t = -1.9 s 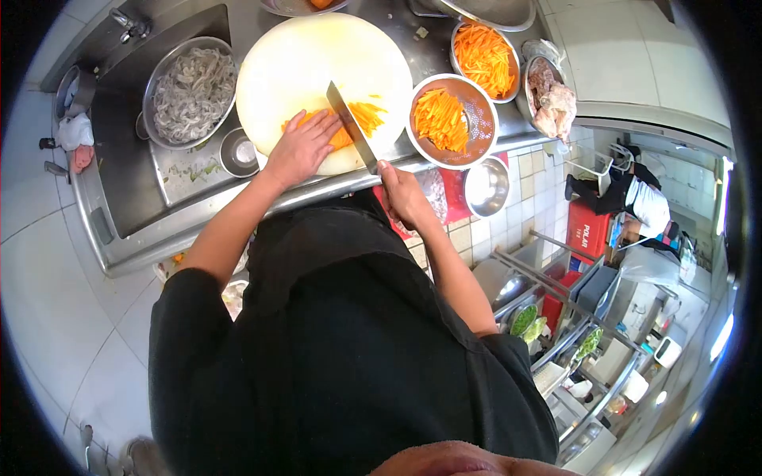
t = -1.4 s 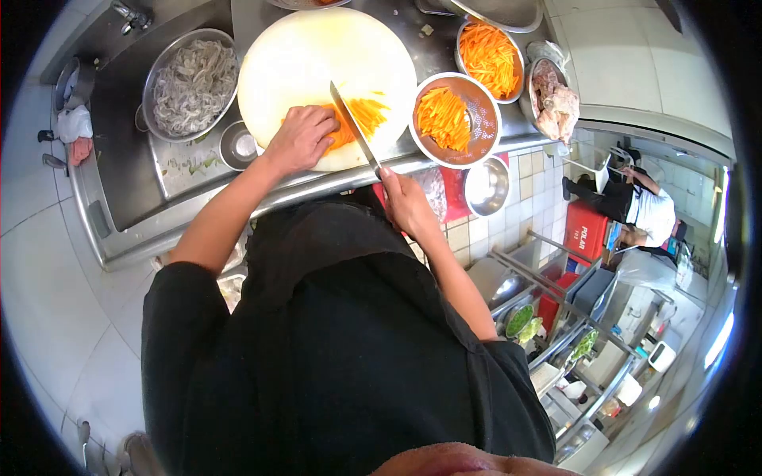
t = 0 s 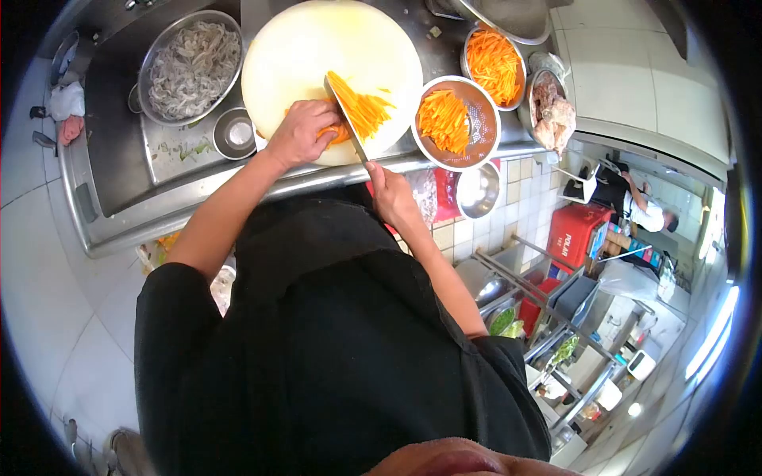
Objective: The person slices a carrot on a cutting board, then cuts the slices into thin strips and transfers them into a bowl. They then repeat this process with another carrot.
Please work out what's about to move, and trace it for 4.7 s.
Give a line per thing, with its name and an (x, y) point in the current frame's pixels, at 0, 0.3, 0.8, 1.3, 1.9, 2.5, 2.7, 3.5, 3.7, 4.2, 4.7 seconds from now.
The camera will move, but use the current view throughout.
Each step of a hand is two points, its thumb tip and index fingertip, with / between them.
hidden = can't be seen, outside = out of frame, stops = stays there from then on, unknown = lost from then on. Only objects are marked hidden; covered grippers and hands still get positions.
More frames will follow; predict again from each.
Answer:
cleaver knife: (350, 125) (353, 127) (352, 136) (351, 136) (351, 144) (342, 130) (343, 138) (334, 130) (341, 140) (333, 131) (334, 131)
left hand: (334, 136)/(338, 124) (321, 138)/(326, 127) (325, 139)/(332, 123) (324, 141)/(331, 124) (324, 140)/(329, 126) (318, 143)/(324, 131) (317, 142)/(324, 129) (316, 143)/(322, 131) (315, 143)/(321, 130) (301, 144)/(306, 135) (299, 145)/(312, 131)
right hand: (372, 162)/(370, 174) (379, 161)/(379, 194) (378, 177)/(373, 191) (374, 177)/(374, 188) (375, 178)/(373, 194) (372, 167)/(370, 187) (369, 175)/(370, 188) (361, 167)/(363, 185) (369, 176)/(368, 194) (360, 168)/(360, 181) (362, 167)/(363, 189)

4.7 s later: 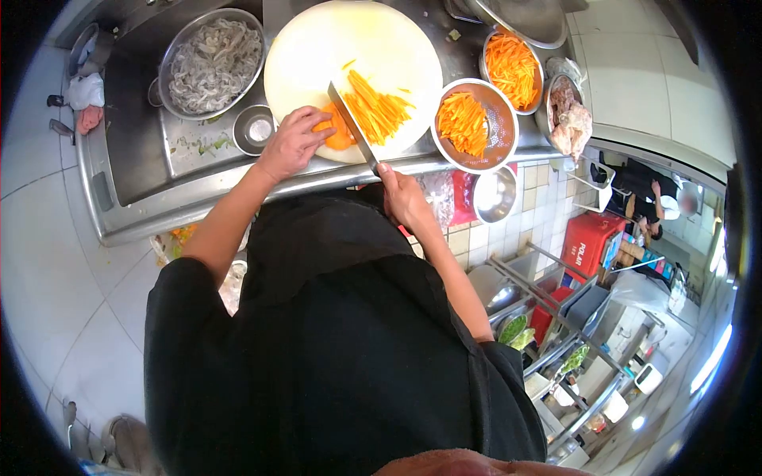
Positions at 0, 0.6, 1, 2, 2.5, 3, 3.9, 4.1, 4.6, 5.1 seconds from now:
cleaver knife: (355, 129) (354, 129) (355, 134) (349, 132) (350, 135) (348, 141) (342, 135) stops
left hand: (320, 141)/(333, 128) (324, 141)/(330, 131) (330, 137)/(339, 127) (328, 140)/(335, 131) (321, 139)/(325, 129) (322, 134)/(330, 125) (321, 135)/(325, 126) (320, 137)/(324, 128) (315, 131)/(317, 124) (315, 133)/(319, 123)
right hand: (382, 164)/(382, 187) (382, 164)/(382, 191) (383, 174)/(386, 199) (377, 172)/(376, 187) (376, 171)/(375, 197) (374, 180)/(377, 201) (370, 174)/(371, 196) (362, 177)/(365, 192) (364, 172)/(367, 190) (362, 179)/(363, 193)

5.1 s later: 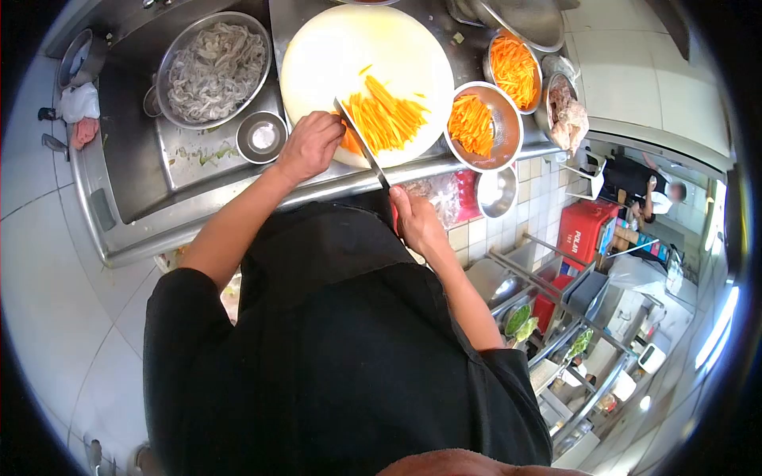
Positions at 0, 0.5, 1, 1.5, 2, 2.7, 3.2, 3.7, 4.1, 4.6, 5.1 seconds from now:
cleaver knife: (363, 145) (359, 145) (363, 151) (357, 134) (356, 138) (356, 143) (354, 148) (356, 152) (385, 139) (479, 174) (479, 158)
bunch of carrot slices and strips: (380, 120) (381, 120) (377, 121) (380, 120) (381, 121) (380, 121) (379, 121) (380, 122) (390, 124) (412, 121) (412, 121)
left hand: (338, 140)/(343, 130) (338, 140)/(340, 132) (336, 139)/(338, 133) (338, 141)/(339, 136) (338, 140)/(339, 135) (337, 138)/(338, 134) (334, 139)/(337, 136) (333, 138)/(336, 136) (338, 128)/(341, 123) (462, 190)/(479, 157) (419, 71)/(404, 57)
right hand: (392, 185)/(387, 198) (385, 186)/(384, 200) (391, 184)/(384, 199) (387, 176)/(388, 199) (384, 178)/(384, 198) (388, 184)/(386, 205) (385, 188)/(385, 208) (386, 192)/(386, 209) (419, 186)/(414, 194) (474, 205)/(490, 194) (485, 206)/(480, 216)

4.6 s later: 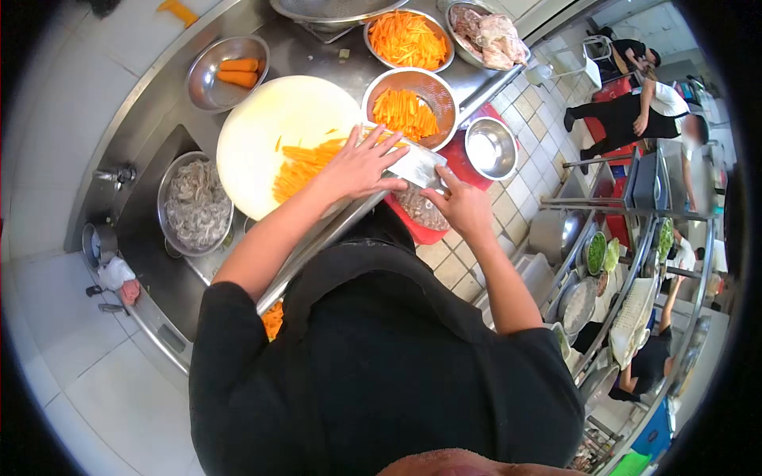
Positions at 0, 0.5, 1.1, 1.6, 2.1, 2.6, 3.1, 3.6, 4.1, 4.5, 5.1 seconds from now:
cleaver knife: (412, 162) (407, 147) (368, 167) (350, 182) (421, 148) (421, 126) (326, 162) (342, 192) (418, 141) (463, 128) (374, 149)
bunch of carrot slices and strips: (306, 168) (306, 168) (310, 159) (301, 150) (396, 99) (399, 117) stops
left hand: (402, 187)/(404, 147) (294, 125)/(284, 120) (332, 163)/(279, 171) (314, 160)/(272, 150) (404, 111)/(379, 80) (349, 113)/(343, 99) (304, 178)/(299, 162) (325, 168)/(295, 157) (401, 109)/(397, 92) (419, 108)/(417, 105) (231, 64)/(234, 57)
right hand: (422, 193)/(439, 170) (439, 184)/(445, 196) (396, 179)/(405, 180) (371, 199)/(383, 199) (430, 173)/(434, 179) (439, 174)/(436, 172) (378, 181)/(368, 171) (364, 213)/(371, 215) (421, 186)/(424, 188) (460, 172)/(458, 170) (404, 191)/(404, 190)

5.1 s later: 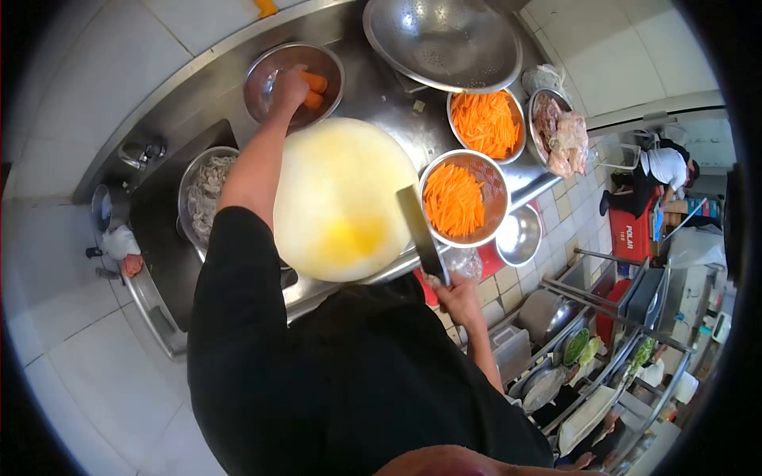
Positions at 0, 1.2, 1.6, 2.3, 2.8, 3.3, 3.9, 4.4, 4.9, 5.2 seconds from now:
cleaver knife: (420, 232) (396, 237) (387, 241) (382, 247) (359, 223) (377, 244) (381, 252) (372, 242) (362, 230) (376, 253)
thick peeled carrot piece: (305, 96) (355, 231) (356, 231) stops
left hand: (299, 77)/(305, 68) (349, 246)/(357, 226) (357, 251)/(357, 236) (359, 248)/(356, 232) stops
right hand: (435, 285)/(434, 280) (419, 274)/(426, 270) (414, 278)/(421, 276) (422, 285)/(423, 281) (397, 258)/(398, 256) (416, 285)/(416, 282) (420, 292)/(421, 287) (409, 281)/(410, 276) (394, 271)/(396, 267) (410, 295)/(415, 293)

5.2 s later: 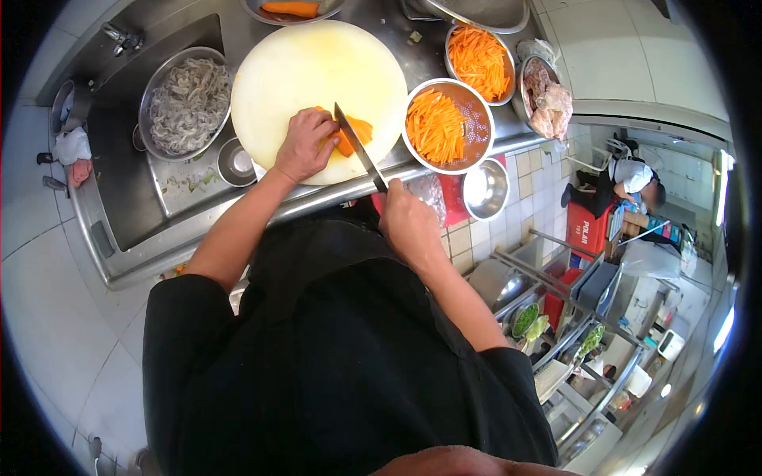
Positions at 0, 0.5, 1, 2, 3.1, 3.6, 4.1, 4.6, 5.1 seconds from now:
cleaver knife: (360, 146) (349, 132) (350, 133) (346, 137) (346, 143) (351, 147) (346, 139) stops
right hand: (391, 199)/(395, 199) (371, 173)/(377, 173) (378, 177)/(380, 175) (379, 180)/(381, 178) (376, 190)/(379, 187) (387, 197)/(388, 194) (377, 184)/(380, 181) (369, 182)/(372, 179) (381, 187)/(384, 188)

